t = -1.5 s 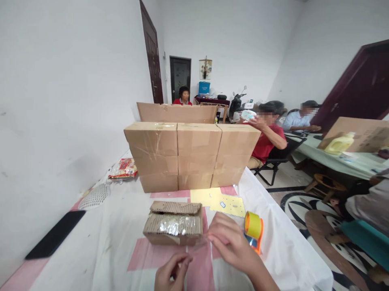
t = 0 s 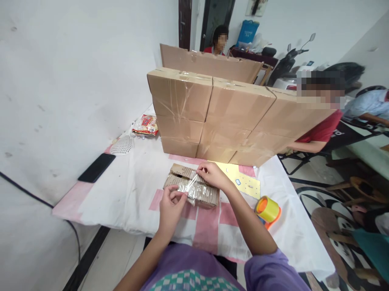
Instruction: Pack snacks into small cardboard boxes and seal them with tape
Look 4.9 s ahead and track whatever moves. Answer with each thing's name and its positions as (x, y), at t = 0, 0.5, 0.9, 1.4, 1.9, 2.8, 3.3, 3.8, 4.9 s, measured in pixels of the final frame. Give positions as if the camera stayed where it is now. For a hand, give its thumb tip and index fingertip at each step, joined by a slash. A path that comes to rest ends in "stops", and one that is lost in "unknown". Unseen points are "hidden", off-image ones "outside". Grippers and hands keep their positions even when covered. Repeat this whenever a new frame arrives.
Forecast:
small ribbed cardboard box: (193, 187) (192, 187) (193, 188) (192, 187) (199, 192) (232, 198) (336, 198) (290, 163) (279, 164)
strip of clear tape: (191, 184) (191, 185) (190, 186) (191, 186) (197, 191) hidden hidden hidden hidden
left hand: (186, 192)/(178, 189) (183, 192)/(181, 187) (181, 191)/(177, 190) (182, 193)/(172, 198) (180, 198)/(175, 195) (192, 224)/(201, 215) (192, 223)/(202, 216) (192, 221)/(200, 215) (151, 122)/(147, 119)
right hand: (198, 171)/(197, 174) (196, 170)/(198, 174) (198, 171)/(202, 172) (195, 174)/(202, 177) (208, 177)/(206, 177) (232, 228)/(261, 212) (312, 210)/(352, 218) (271, 168)/(294, 171) unknown

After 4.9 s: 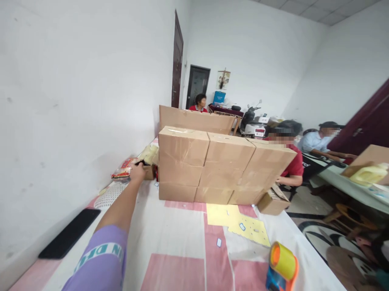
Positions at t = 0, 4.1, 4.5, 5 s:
small cardboard box with glossy taped flaps: (148, 162) (183, 242) stops
left hand: (148, 167)/(144, 165) (152, 245)/(155, 236) (154, 241)/(157, 234) (153, 241)/(156, 233)

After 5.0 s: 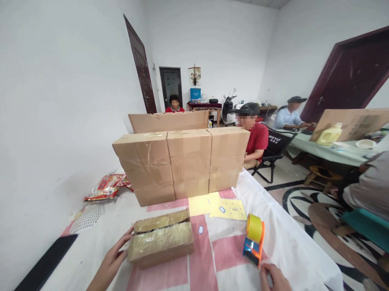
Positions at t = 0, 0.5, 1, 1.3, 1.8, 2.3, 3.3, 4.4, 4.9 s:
small cardboard box with glossy taped flaps: (162, 238) (162, 238) (168, 238) (168, 235) (170, 237) (172, 237) (170, 241) (156, 250) (156, 250)
red and clear snack packet: (103, 188) (103, 188) (103, 188) (103, 188) (103, 188) (103, 188) (103, 188) (51, 169) (136, 223)
left hand: (128, 246)/(134, 238) (125, 245)/(133, 237) (133, 276)/(132, 281) (131, 287)/outside (143, 275)/(145, 254) (150, 273)/(152, 251) (125, 250)/(127, 255) (15, 177)/(11, 172) (116, 210)/(121, 205)

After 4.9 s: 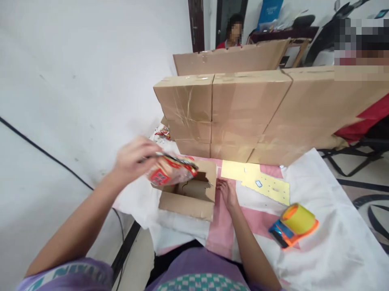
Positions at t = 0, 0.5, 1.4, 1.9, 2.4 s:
small cardboard box with glossy taped flaps: (188, 192) (188, 192) (188, 189) (199, 192) (200, 196)
red and clear snack packet: (172, 171) (182, 179) (195, 197) (195, 197) hidden
left hand: (154, 155)/(159, 152) (206, 189)/(208, 184) (152, 182)/(155, 170) (164, 233)/(173, 190) (174, 196)/(174, 184)
right hand: (227, 179)/(221, 179) (221, 181)/(216, 181) (215, 194)/(216, 176) (222, 196)/(219, 192) (228, 195)/(222, 186)

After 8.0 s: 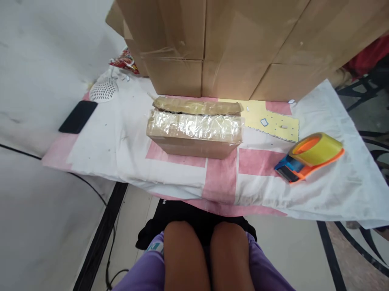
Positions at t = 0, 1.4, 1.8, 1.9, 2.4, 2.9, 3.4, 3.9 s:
small cardboard box with glossy taped flaps: (194, 128) (194, 128) (194, 128) (194, 128) (194, 128) (194, 128) (205, 138) (208, 136)

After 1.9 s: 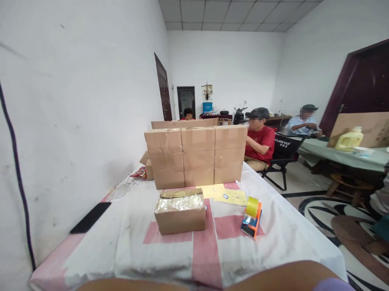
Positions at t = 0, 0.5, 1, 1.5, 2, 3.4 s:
small cardboard box with glossy taped flaps: (181, 211) (181, 211) (181, 211) (190, 218) stops

